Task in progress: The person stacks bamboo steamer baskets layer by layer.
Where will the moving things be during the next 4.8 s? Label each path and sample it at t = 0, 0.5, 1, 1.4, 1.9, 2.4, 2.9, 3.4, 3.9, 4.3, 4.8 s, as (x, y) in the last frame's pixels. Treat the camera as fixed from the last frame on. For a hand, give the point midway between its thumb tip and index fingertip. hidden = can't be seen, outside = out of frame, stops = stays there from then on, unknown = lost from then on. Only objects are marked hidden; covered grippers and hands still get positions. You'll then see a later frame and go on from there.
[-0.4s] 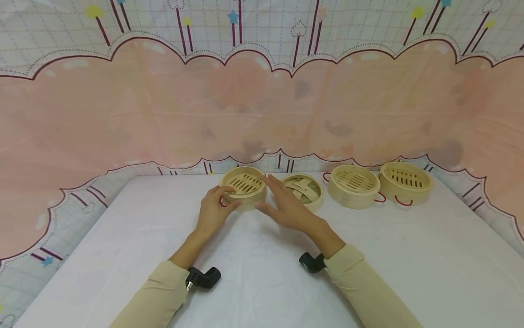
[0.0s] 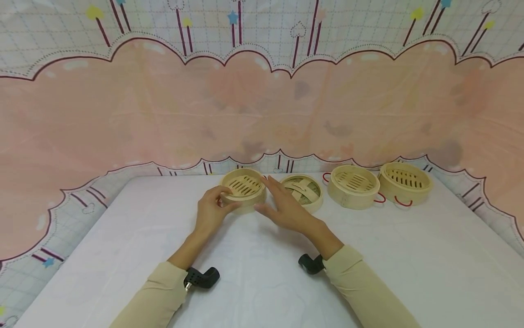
bamboo steamer basket with red handles: (243, 190) (242, 193) (242, 195) (239, 199) (244, 201) (253, 210) (271, 223) (277, 232) (278, 237) stops
left hand: (230, 198) (227, 201) (223, 202) (216, 205) (219, 206) (228, 216) (244, 226) (249, 237) stops
right hand: (253, 191) (254, 191) (254, 191) (250, 195) (253, 199) (267, 209) (286, 222) (293, 234) (295, 239) stops

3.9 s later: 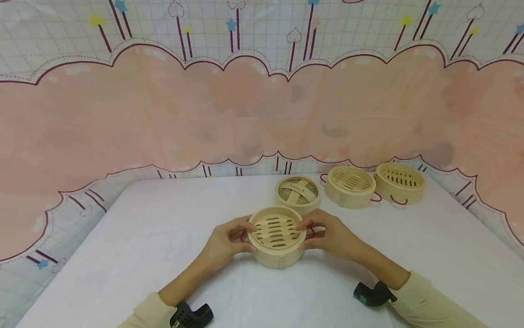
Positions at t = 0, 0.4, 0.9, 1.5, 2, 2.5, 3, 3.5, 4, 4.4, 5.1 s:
left hand: (250, 239) (250, 239) (250, 236) (250, 234) (250, 235) (250, 234) (250, 229) stops
right hand: (293, 238) (293, 238) (295, 234) (310, 215) (342, 190) (360, 184) (358, 188) stops

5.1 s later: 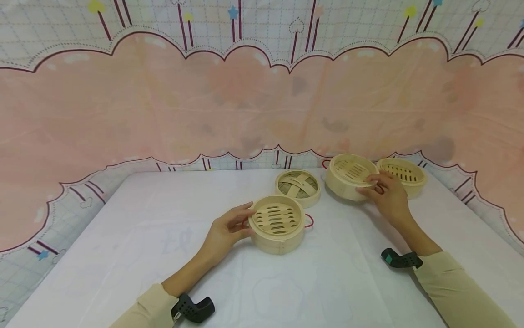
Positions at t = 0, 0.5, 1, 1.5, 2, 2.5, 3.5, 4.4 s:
bamboo steamer basket with red handles: (352, 177) (347, 175) (337, 175) (331, 175) (320, 178) (309, 184) (299, 195) (290, 196)
right hand: (357, 185) (351, 183) (342, 183) (335, 184) (324, 189) (315, 197) (307, 205) (302, 204)

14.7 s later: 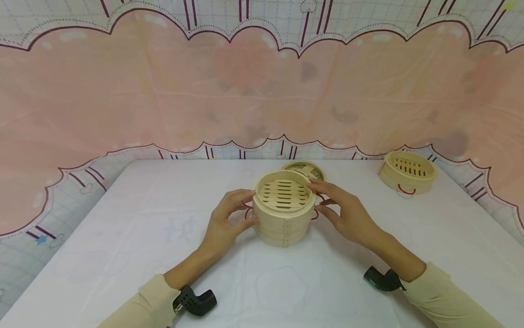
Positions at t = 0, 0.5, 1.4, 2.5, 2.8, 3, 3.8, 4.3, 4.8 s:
right hand: (307, 198) (307, 196) (306, 196) (351, 168) (373, 161) (391, 158) (409, 174) (401, 179) (402, 180)

